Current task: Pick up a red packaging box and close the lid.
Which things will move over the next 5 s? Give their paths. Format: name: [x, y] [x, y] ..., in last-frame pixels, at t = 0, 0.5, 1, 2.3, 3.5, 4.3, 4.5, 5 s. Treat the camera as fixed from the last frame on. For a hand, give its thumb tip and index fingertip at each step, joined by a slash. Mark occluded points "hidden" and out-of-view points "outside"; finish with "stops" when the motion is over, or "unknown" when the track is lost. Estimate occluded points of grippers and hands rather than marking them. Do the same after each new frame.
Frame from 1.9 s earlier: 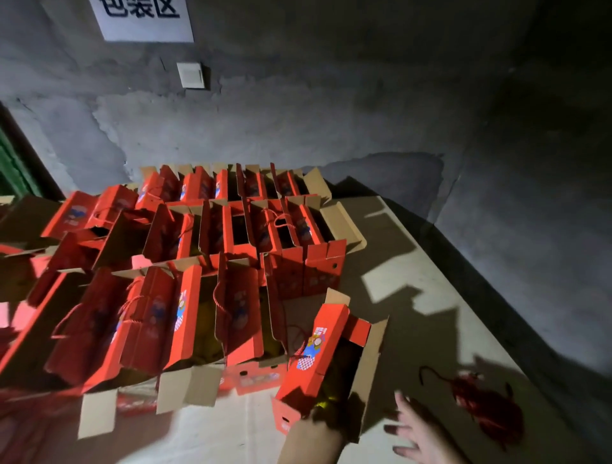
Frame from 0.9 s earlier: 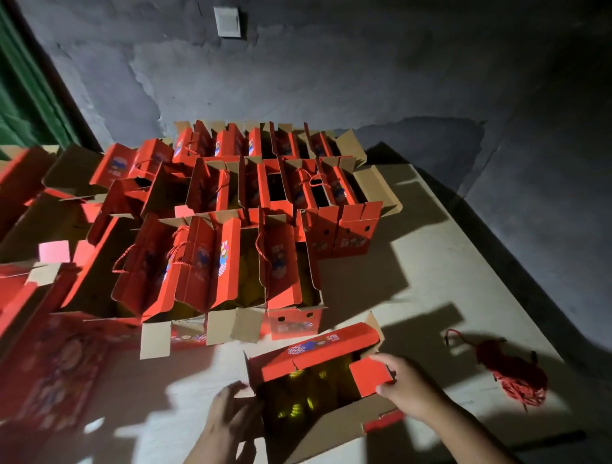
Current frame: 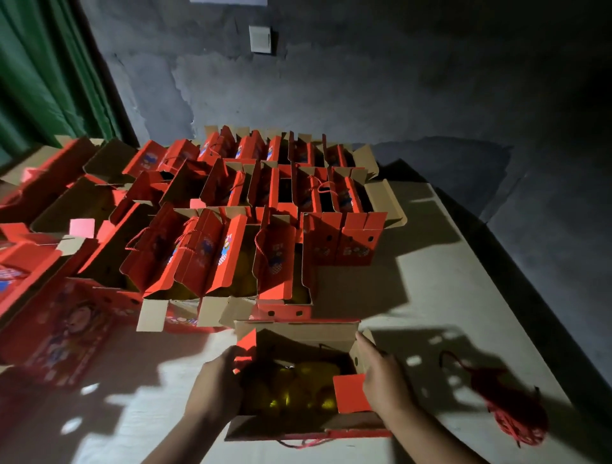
red fruit gift box with cord handles: [301, 387] [380, 349] [387, 351] [384, 350] [378, 347] stops
left hand: [234, 378]/[247, 354] [323, 336]/[332, 322] [333, 336]/[333, 323] [347, 357]/[339, 333] [340, 360]/[346, 328] [336, 346]/[334, 302] [331, 351]/[334, 321] [340, 331]/[339, 303]
right hand: [376, 375]/[360, 330] [438, 334]/[429, 297] [431, 338]/[432, 293] [430, 361]/[421, 340] [417, 361]/[416, 322] [419, 338]/[429, 307] [420, 342]/[436, 315] [413, 328]/[417, 316]

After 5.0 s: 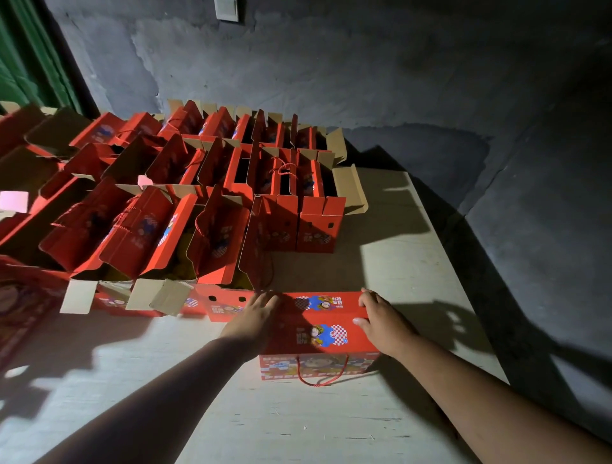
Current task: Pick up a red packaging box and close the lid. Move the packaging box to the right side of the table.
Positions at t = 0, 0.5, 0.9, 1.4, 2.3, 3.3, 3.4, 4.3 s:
red fruit gift box with cord handles: [318, 333] [318, 330] [319, 329] [318, 329] [315, 331] [344, 317] [349, 312] [424, 264]
left hand: [279, 319]/[281, 290] [293, 321]/[293, 285] [300, 319]/[292, 288] [273, 317]/[265, 290] [294, 354]/[276, 330] [295, 316]/[273, 295] [321, 312]/[297, 286] [405, 310]/[392, 259]
right hand: [356, 318]/[361, 305] [351, 315]/[345, 287] [340, 328]/[349, 291] [346, 371]/[353, 302] [324, 296]/[312, 284] [355, 263]/[343, 251] [367, 254]/[359, 242] [427, 223]/[423, 213]

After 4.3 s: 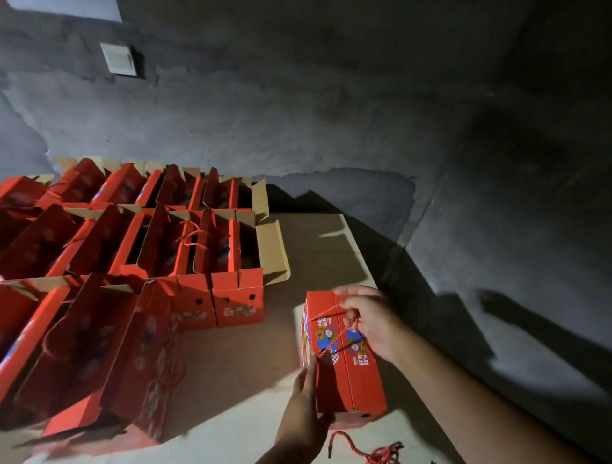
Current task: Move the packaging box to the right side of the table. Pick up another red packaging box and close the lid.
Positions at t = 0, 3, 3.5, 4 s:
red fruit gift box with cord handles: [342, 356] [335, 225] [335, 219] [336, 228]
right hand: [341, 308]/[334, 295] [335, 240]/[335, 211] [325, 237]/[323, 218] [272, 280]/[273, 277]

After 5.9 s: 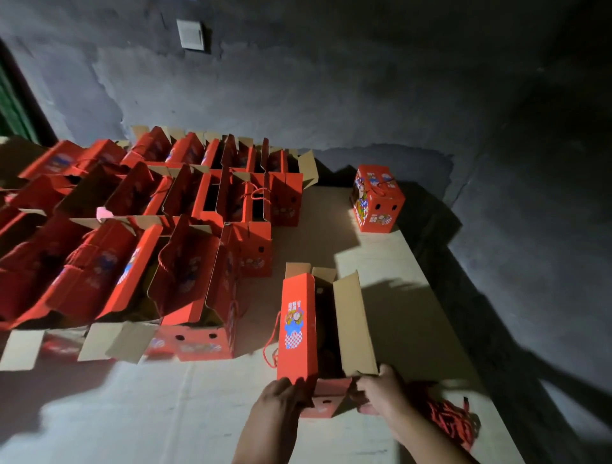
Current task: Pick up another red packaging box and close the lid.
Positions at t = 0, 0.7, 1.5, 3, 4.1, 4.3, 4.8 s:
red fruit gift box with cord handles: [320, 342] [320, 353] [313, 351] [303, 360] [304, 369] stops
left hand: [302, 388]/[306, 382] [324, 365]/[322, 350] [276, 351]/[281, 353] [242, 365]/[250, 320] [229, 384]/[250, 347] [245, 418]/[251, 352] [250, 372]/[245, 332]
right hand: [359, 385]/[368, 377] [362, 375]/[373, 373] [360, 379]/[369, 377] [360, 332]/[364, 326] [357, 380]/[348, 352] [370, 396]/[349, 360] [348, 378]/[356, 344]

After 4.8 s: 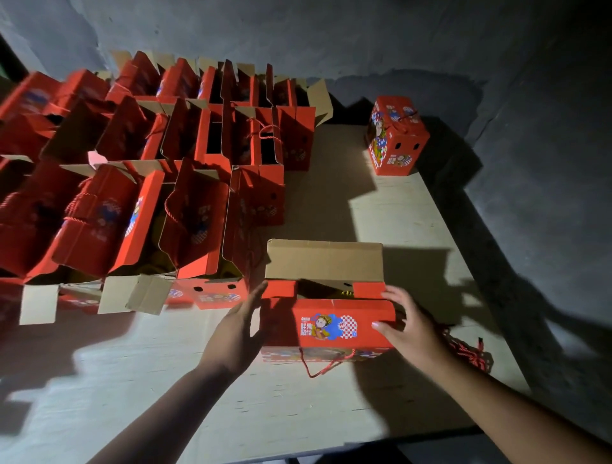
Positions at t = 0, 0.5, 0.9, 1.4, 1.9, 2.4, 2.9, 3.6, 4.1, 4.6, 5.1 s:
left hand: [275, 322]/[267, 283] [286, 352]/[288, 298] [289, 353]/[289, 304] [273, 324]/[285, 298] [273, 308]/[267, 303] [288, 313]/[282, 287] [279, 301]/[267, 273] [301, 307]/[305, 272] [310, 307]/[303, 275] [284, 337]/[270, 302] [326, 383]/[314, 352]
right hand: [374, 325]/[382, 293] [368, 351]/[373, 305] [367, 349]/[372, 303] [367, 346]/[372, 302] [369, 345]/[374, 303] [374, 338]/[373, 298] [371, 317]/[394, 264] [360, 298]/[350, 269] [348, 328]/[354, 282] [337, 351]/[336, 306] [324, 273]/[336, 276]

